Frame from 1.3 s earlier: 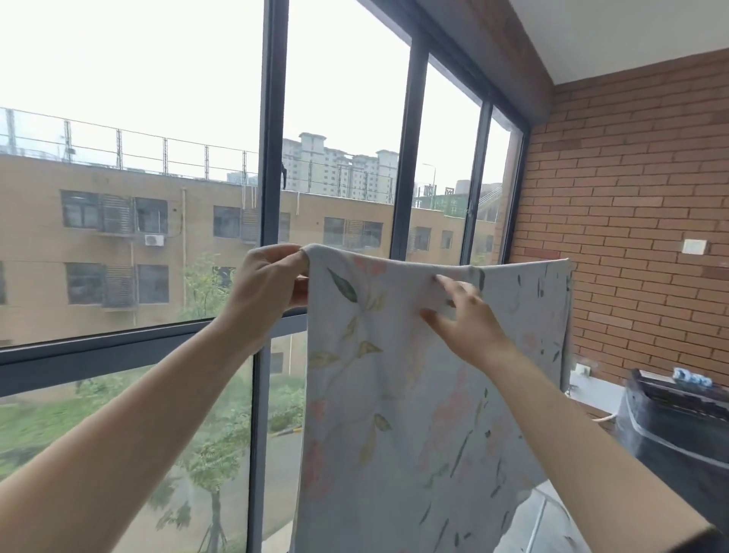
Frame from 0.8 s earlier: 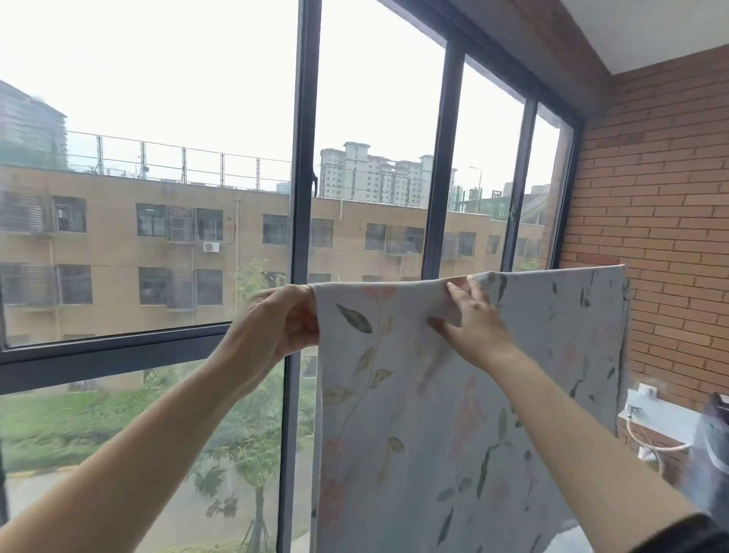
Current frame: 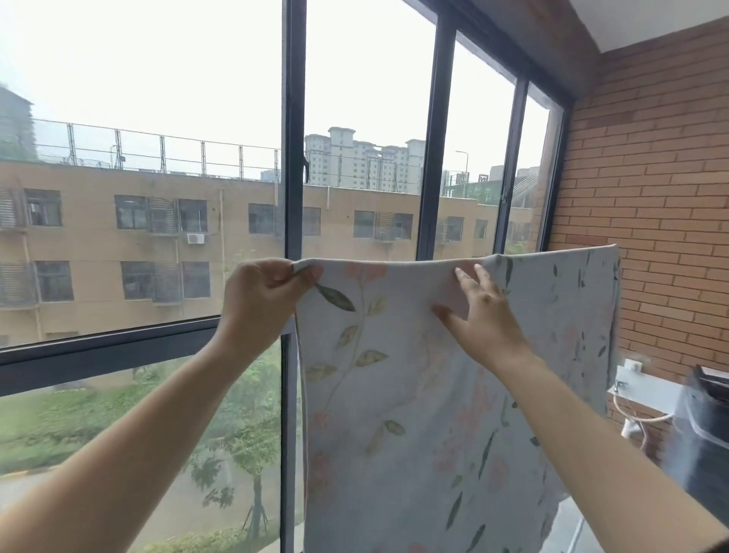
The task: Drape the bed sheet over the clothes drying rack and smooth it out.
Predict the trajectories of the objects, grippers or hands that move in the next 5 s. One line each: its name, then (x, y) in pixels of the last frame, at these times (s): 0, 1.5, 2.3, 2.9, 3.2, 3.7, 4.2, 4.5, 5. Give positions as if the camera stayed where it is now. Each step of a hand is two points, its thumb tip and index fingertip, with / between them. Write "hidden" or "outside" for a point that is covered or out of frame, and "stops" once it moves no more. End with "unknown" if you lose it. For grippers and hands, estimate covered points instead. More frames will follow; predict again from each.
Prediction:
floral bed sheet: (456, 405) (412, 365) stops
left hand: (320, 262)/(315, 283) outside outside outside outside (696, 396)/(699, 396) (647, 416)/(650, 418) (621, 458)/(623, 459) (592, 470)/(584, 478)
right hand: (438, 304)/(460, 265) outside outside outside outside outside (673, 406)/(671, 408) (633, 443)/(631, 447) (594, 453)/(591, 465)

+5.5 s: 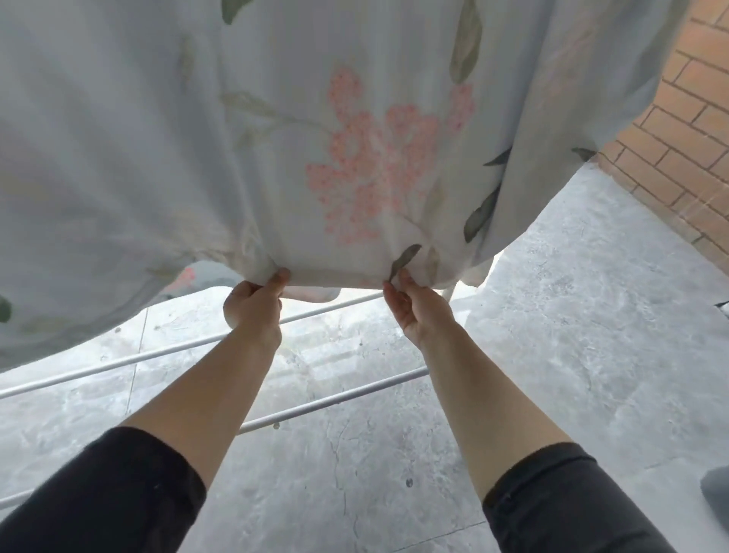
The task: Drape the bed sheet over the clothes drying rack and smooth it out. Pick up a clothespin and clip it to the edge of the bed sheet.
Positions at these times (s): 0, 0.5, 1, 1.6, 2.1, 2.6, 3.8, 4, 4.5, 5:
left hand: (292, 271)/(266, 290) (302, 295)/(297, 305) unknown
right hand: (393, 273)/(393, 274) (384, 297)/(379, 310) unknown

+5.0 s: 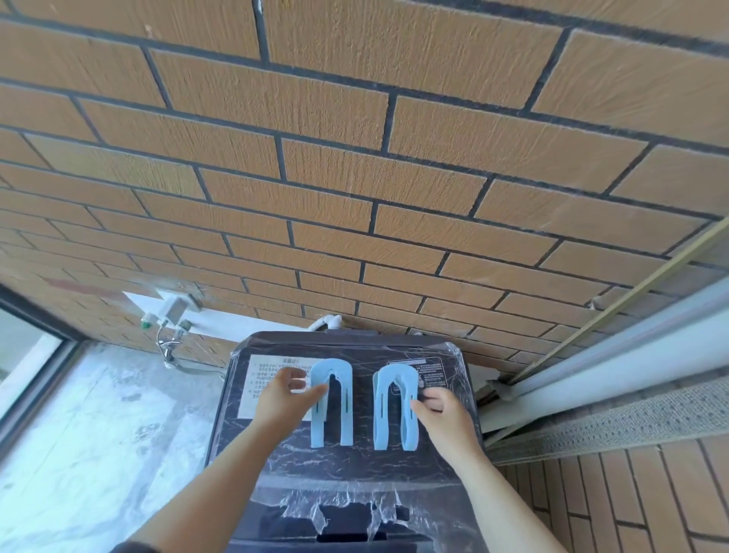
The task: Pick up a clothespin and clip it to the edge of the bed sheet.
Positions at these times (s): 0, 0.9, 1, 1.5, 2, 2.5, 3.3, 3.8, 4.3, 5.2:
large blue clothespin: (331, 393) (312, 399) (302, 404) outside hidden hidden hidden hidden hidden hidden
large blue clothespin: (395, 399) (391, 389) (391, 383) (365, 494) hidden hidden hidden hidden hidden hidden
left hand: (327, 382)/(306, 374) (309, 390)/(292, 396) (305, 388)/(279, 373) outside/(179, 521) unknown
right hand: (411, 401)/(419, 392) (393, 382)/(420, 360) (387, 379)/(401, 354) (349, 483)/(328, 415) unknown

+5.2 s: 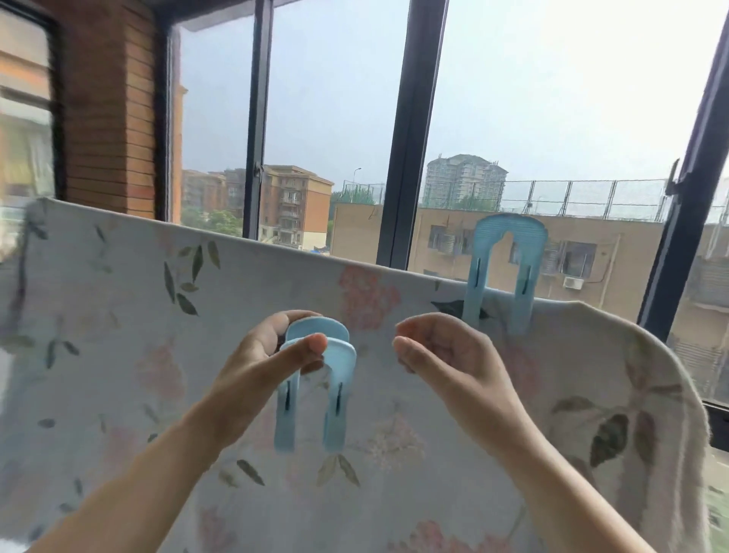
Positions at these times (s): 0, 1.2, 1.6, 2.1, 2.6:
large blue clothespin: (316, 376) (2, 251) outside outside (27, 175)
left hand: (326, 346)/(326, 321) outside outside outside (55, 205)/(65, 205)
right hand: (393, 344)/(394, 338) outside/(29, 226) outside/(8, 203) outside/(16, 180) (11, 151)/(43, 154)

